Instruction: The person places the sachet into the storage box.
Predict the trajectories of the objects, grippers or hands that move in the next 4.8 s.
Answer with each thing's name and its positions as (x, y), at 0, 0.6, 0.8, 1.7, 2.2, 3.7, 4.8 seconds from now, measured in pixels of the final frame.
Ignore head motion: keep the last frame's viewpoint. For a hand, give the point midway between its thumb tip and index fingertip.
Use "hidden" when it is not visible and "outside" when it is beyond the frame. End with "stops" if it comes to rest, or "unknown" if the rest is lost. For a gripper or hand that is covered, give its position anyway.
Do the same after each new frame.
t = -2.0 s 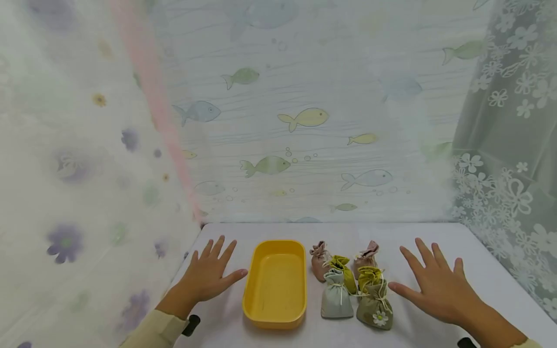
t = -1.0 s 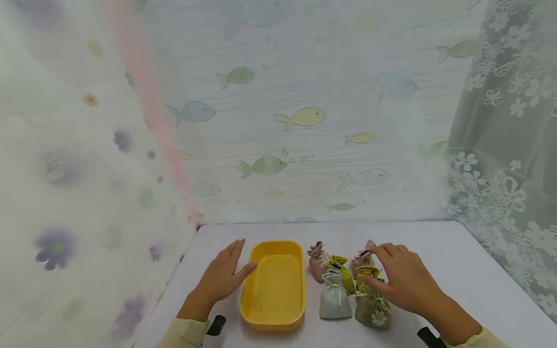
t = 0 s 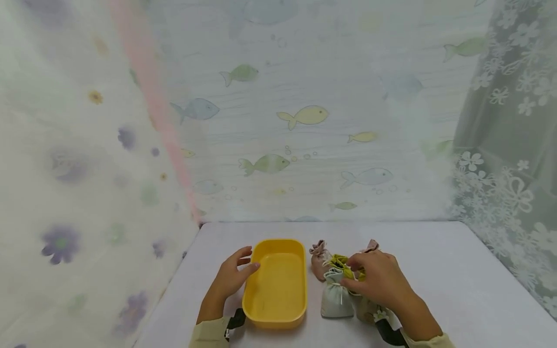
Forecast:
pale blue-grey sachet: (336, 297) (336, 297) (336, 297) (337, 293) (338, 290) (309, 267) (280, 255)
right hand: (341, 276) (336, 285) (334, 284) (338, 278) (337, 275) (308, 253) (277, 243)

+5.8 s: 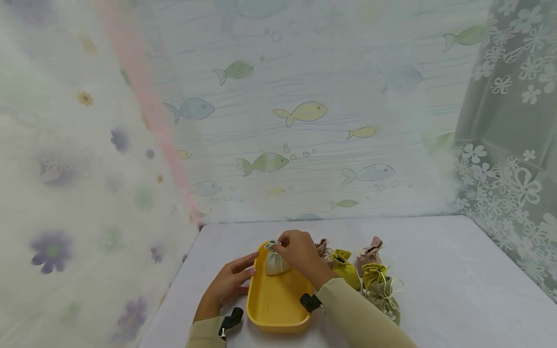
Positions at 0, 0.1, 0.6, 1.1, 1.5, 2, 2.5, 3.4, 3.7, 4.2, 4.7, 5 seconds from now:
olive-grey sachet with white flower: (385, 302) (385, 302) (385, 302) (385, 302) (385, 302) (385, 302) (385, 302) (385, 302) (385, 302) (385, 302) (385, 302) (371, 311)
right hand: (272, 247) (272, 247) (276, 244) (287, 245) (295, 248) (309, 253) (321, 258) (356, 268) (365, 272) (373, 279) (375, 282) (375, 284)

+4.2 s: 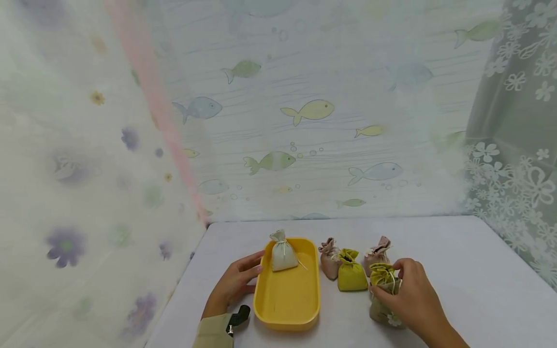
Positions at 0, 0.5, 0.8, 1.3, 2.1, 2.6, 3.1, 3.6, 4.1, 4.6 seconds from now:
olive-grey sachet with white flower: (382, 308) (382, 308) (381, 307) (381, 305) (366, 297) (346, 287) (336, 279) (328, 272) (319, 266) (309, 263)
right hand: (380, 279) (382, 282) (382, 283) (380, 283) (363, 271) (349, 261) (337, 254) (327, 247) (315, 242) (304, 239)

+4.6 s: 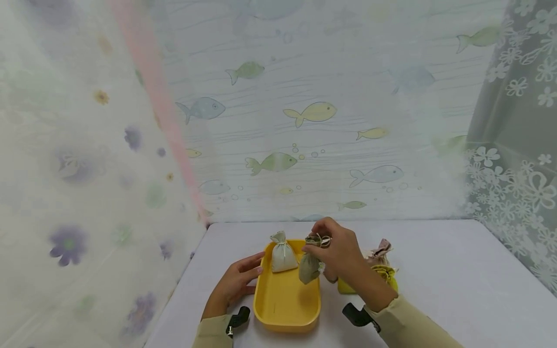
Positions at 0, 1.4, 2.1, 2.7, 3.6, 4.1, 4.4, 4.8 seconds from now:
right hand: (305, 240) (296, 240) (296, 242) (297, 242) (309, 246) (328, 249) (334, 249) (335, 252)

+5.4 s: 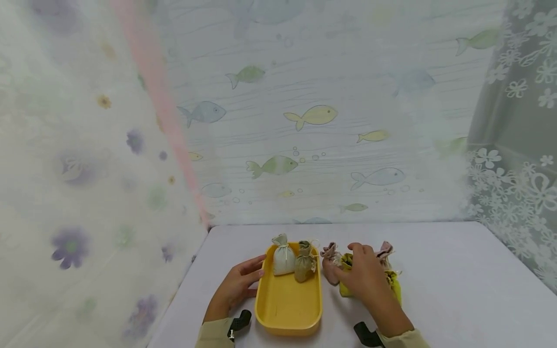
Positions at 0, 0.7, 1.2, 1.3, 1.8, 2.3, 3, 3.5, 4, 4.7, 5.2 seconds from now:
mustard-yellow sachet: (347, 279) (347, 279) (350, 278) (350, 279) (350, 280) (349, 277) (345, 270) (334, 267) (316, 264) (293, 268) (286, 275)
right hand: (337, 256) (344, 256) (345, 254) (345, 254) (347, 255) (348, 255) (344, 249) (332, 248) (314, 244) (287, 251) (280, 254)

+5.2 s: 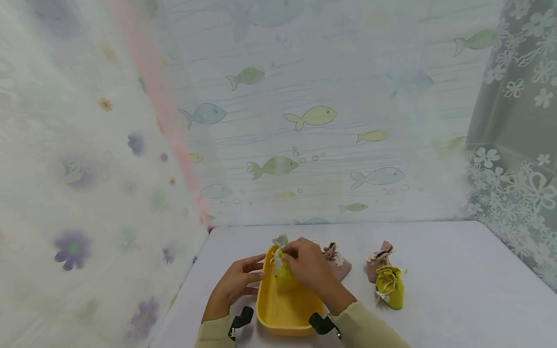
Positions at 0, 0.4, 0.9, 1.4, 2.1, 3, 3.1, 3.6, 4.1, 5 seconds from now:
right hand: (280, 254) (278, 259) (277, 262) (278, 263) (296, 264) (345, 273) (351, 273) (369, 268) (379, 271) (378, 276)

